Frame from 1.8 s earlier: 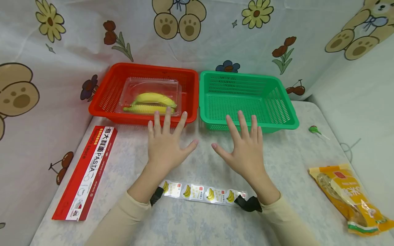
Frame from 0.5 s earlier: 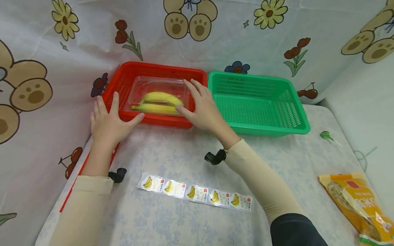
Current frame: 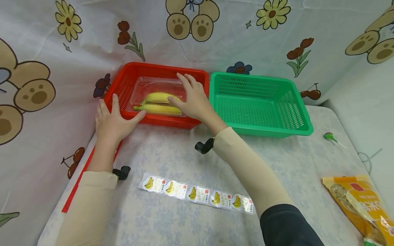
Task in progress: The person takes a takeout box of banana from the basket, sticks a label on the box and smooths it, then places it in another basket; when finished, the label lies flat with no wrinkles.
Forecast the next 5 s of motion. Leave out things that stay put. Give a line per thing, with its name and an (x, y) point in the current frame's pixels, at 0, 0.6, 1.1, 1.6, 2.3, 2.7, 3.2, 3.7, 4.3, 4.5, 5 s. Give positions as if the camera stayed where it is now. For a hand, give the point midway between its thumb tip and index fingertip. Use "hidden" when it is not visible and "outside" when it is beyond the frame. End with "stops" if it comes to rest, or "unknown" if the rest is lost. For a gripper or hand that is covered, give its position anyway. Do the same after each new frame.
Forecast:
clear plastic takeout box of bananas: (160, 98) (160, 98) (160, 98) (160, 98) (159, 97) (159, 97) (158, 97) (160, 93) (158, 85) (157, 83) (161, 82)
right hand: (174, 85) (176, 83) (176, 85) (176, 87) (177, 89) (179, 86) (180, 84) (182, 80) (186, 71) (187, 69) (196, 69)

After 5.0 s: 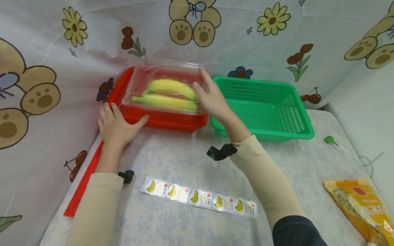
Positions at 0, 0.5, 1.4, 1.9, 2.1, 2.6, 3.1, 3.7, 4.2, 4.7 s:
clear plastic takeout box of bananas: (166, 86) (178, 96) (191, 105) (200, 112) (203, 114) (214, 121) (219, 132) (222, 146) (222, 158) (222, 162)
left hand: (130, 109) (128, 107) (163, 102) (176, 107) (178, 110) (187, 117) (193, 129) (196, 145) (198, 158) (199, 161)
right hand: (198, 74) (212, 83) (227, 97) (234, 103) (238, 105) (251, 114) (257, 131) (258, 152) (255, 163) (253, 167)

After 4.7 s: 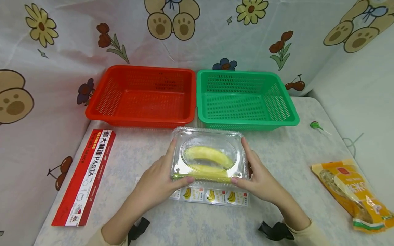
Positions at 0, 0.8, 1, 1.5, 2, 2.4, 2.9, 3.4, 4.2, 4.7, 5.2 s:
left hand: (186, 157) (190, 153) (191, 153) (193, 151) (192, 151) (204, 169) (235, 203) (230, 201) (229, 202) (232, 202) (236, 199)
right hand: (241, 159) (241, 154) (241, 153) (241, 152) (244, 152) (260, 161) (256, 191) (242, 201) (240, 203) stops

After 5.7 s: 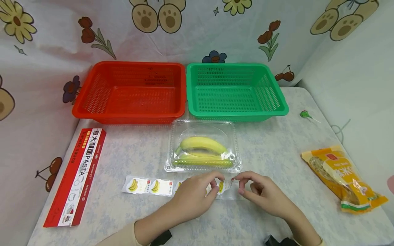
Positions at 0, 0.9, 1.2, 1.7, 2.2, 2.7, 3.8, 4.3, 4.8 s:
white banana label sticker: (227, 185) (209, 152) (208, 145) (205, 138) stops
left hand: (224, 186) (203, 150) (203, 144) (199, 136) (199, 137) (199, 136) (196, 141) (197, 143) (200, 144)
right hand: (240, 187) (220, 150) (214, 144) (209, 138) (208, 138) (208, 138) (212, 141) (212, 144) (212, 145)

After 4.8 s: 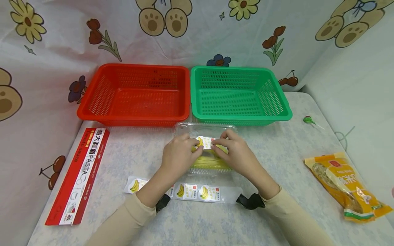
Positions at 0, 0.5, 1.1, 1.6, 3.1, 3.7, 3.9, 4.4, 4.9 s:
clear plastic takeout box of bananas: (206, 148) (206, 148) (206, 148) (206, 148) (206, 148) (207, 149) (207, 149) (208, 151) (207, 158)
white banana label sticker: (206, 143) (205, 143) (205, 143) (205, 143) (205, 143) (205, 143) (205, 143) (205, 145) (207, 153)
left hand: (203, 147) (200, 147) (204, 145) (201, 144) (181, 145) (182, 145) (183, 145) (184, 148) (183, 153)
right hand: (214, 148) (215, 147) (215, 144) (215, 145) (283, 100) stops

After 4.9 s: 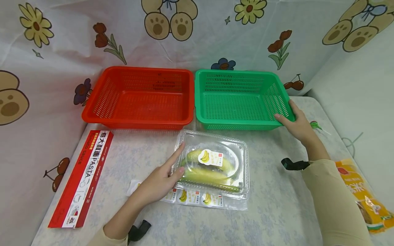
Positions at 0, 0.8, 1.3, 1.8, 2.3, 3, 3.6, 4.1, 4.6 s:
clear plastic takeout box of bananas: (211, 163) (218, 157) (232, 127) (241, 95) (243, 86) (243, 91) (242, 98) stops
white banana label sticker: (211, 158) (217, 149) (229, 119) (236, 84) (238, 77) (241, 82) (241, 91) (242, 94) (241, 95)
left hand: (187, 158) (185, 146) (198, 115) (207, 83) (214, 74) (223, 78) (226, 85) (227, 88) (224, 91)

